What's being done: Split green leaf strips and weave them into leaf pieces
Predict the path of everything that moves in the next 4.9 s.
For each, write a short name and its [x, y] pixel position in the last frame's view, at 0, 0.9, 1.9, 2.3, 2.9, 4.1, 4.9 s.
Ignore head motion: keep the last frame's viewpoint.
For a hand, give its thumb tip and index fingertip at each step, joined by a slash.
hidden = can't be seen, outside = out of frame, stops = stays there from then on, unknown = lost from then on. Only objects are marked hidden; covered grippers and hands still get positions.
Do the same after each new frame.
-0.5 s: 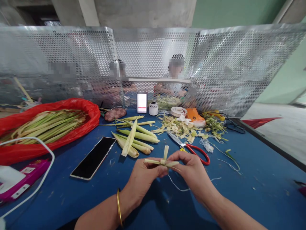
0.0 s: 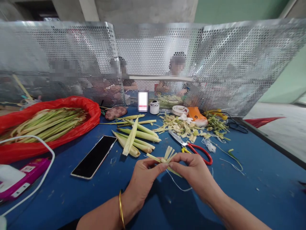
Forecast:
woven green leaf piece: [165, 162] [165, 163] [167, 164] [165, 165] [166, 167] [166, 166] [141, 143]
thin white string: [181, 189] [181, 189] [181, 189] [181, 189] [181, 189] [181, 189] [175, 185]
left hand: [170, 164]/[170, 164] [172, 166]/[172, 171] [171, 166]/[171, 167] [168, 163]/[169, 167] [169, 163]/[169, 167] [169, 160]/[172, 171] [146, 142]/[147, 147]
right hand: [169, 162]/[170, 169] [167, 160]/[168, 164] [168, 158]/[170, 165] [166, 173]/[163, 162] [165, 168]/[164, 164] [174, 161]/[173, 169] [169, 172]/[171, 170]

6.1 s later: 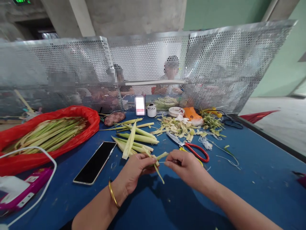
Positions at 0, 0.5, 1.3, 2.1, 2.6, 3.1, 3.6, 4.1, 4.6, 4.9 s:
woven green leaf piece: [155, 160] [165, 178] [157, 158] [165, 168] [161, 165] [157, 161] [156, 161] [156, 167] [164, 170] [163, 169]
thin white string: [162, 162] [167, 171] [160, 163] [171, 175] [170, 157] [159, 166] [159, 167] [163, 168] [167, 169] [167, 171]
left hand: [160, 159]/[158, 162] [168, 182]/[169, 187] [159, 161]/[161, 160] [167, 170]/[171, 165] [162, 169]/[166, 167] [160, 161]/[161, 160] [162, 158]/[160, 159] [165, 162]/[162, 166] [169, 174]/[167, 169] [164, 175]/[163, 175]
right hand: [166, 162]/[170, 169] [167, 164]/[169, 171] [169, 165]/[163, 166] [162, 165]/[170, 170] [176, 145]/[182, 154] [159, 163]/[157, 166] [161, 165]/[166, 175] [168, 163]/[161, 168] [168, 161]/[169, 168] [165, 161]/[168, 169]

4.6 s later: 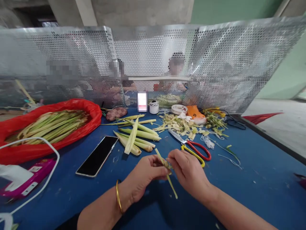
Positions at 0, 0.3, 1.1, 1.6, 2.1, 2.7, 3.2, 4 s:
woven green leaf piece: [166, 165] [165, 165] [156, 152] [150, 148] [151, 149] [160, 160] [157, 158] [165, 173]
thin white string: [169, 165] [169, 167] [167, 163] [165, 151] [167, 148] [164, 167] [162, 161] hidden
left hand: [172, 170]/[169, 165] [166, 171]/[165, 170] [161, 153]/[159, 150] [156, 148]/[154, 147] [157, 150]/[153, 148] [168, 158]/[164, 158] [161, 158]/[159, 157] [165, 169]/[167, 171]
right hand: [171, 157]/[170, 163] [167, 157]/[170, 165] [165, 166]/[167, 168] [183, 140]/[183, 144] [177, 141]/[176, 147] [167, 161]/[162, 155] [164, 165]/[171, 178] [167, 170]/[167, 173]

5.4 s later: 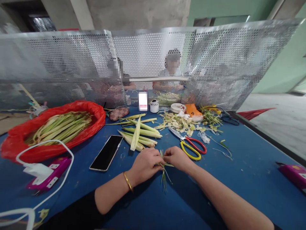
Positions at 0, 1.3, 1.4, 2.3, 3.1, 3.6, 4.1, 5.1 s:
thin white string: [168, 176] [163, 156] [164, 156] [164, 156] [162, 150] stops
left hand: [164, 168]/[163, 166] [162, 154]/[159, 156] [162, 156]/[160, 157] [164, 161]/[163, 164] [165, 158]/[162, 161] [164, 156]/[161, 158] [166, 161]/[162, 159] [166, 161]/[160, 159]
right hand: [165, 160]/[165, 163] [165, 160]/[165, 163] [168, 162]/[169, 163] [161, 149]/[158, 153] [163, 162]/[165, 166] [169, 164]/[167, 168] [165, 167]/[164, 170] [165, 162]/[161, 157]

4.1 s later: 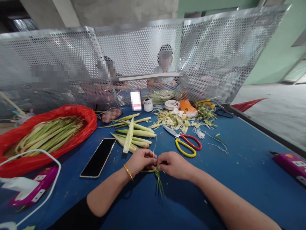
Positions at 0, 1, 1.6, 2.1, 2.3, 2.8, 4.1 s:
woven green leaf piece: [157, 172] [157, 170] [157, 169] [156, 166] [156, 167] [156, 165] [156, 164]
left hand: [160, 162]/[156, 160] [160, 162]/[154, 160] [156, 162]/[157, 160] [154, 158]/[154, 160] [153, 158]/[154, 159] [154, 158]/[153, 160] [150, 159]/[150, 161]
right hand: [160, 168]/[159, 171] [160, 162]/[155, 158] [161, 162]/[157, 158] [160, 159]/[157, 157] [159, 161]/[157, 159] [160, 159]/[159, 159] [164, 156]/[164, 154]

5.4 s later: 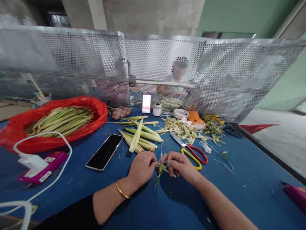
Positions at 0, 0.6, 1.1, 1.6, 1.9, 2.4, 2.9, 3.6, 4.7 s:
woven green leaf piece: [161, 168] [161, 171] [161, 171] [161, 173] stops
thin white string: [162, 153] [161, 152] [161, 153] [160, 154] [160, 154] [161, 155] [161, 155] [163, 159] [163, 155]
left hand: [154, 162]/[155, 165] [161, 158]/[160, 161] [161, 159]/[158, 165] [159, 160]/[157, 166] [162, 160]/[159, 163] [164, 162]/[162, 163] [165, 166]/[163, 167] [164, 164]/[163, 164] [165, 160]/[162, 160]
right hand: [168, 163]/[170, 167] [165, 163]/[167, 166] [165, 165]/[167, 169] [164, 166]/[166, 168] [165, 163]/[165, 166] [166, 159]/[168, 163] [168, 156]/[163, 150] [166, 166]/[163, 160] [164, 161]/[163, 159]

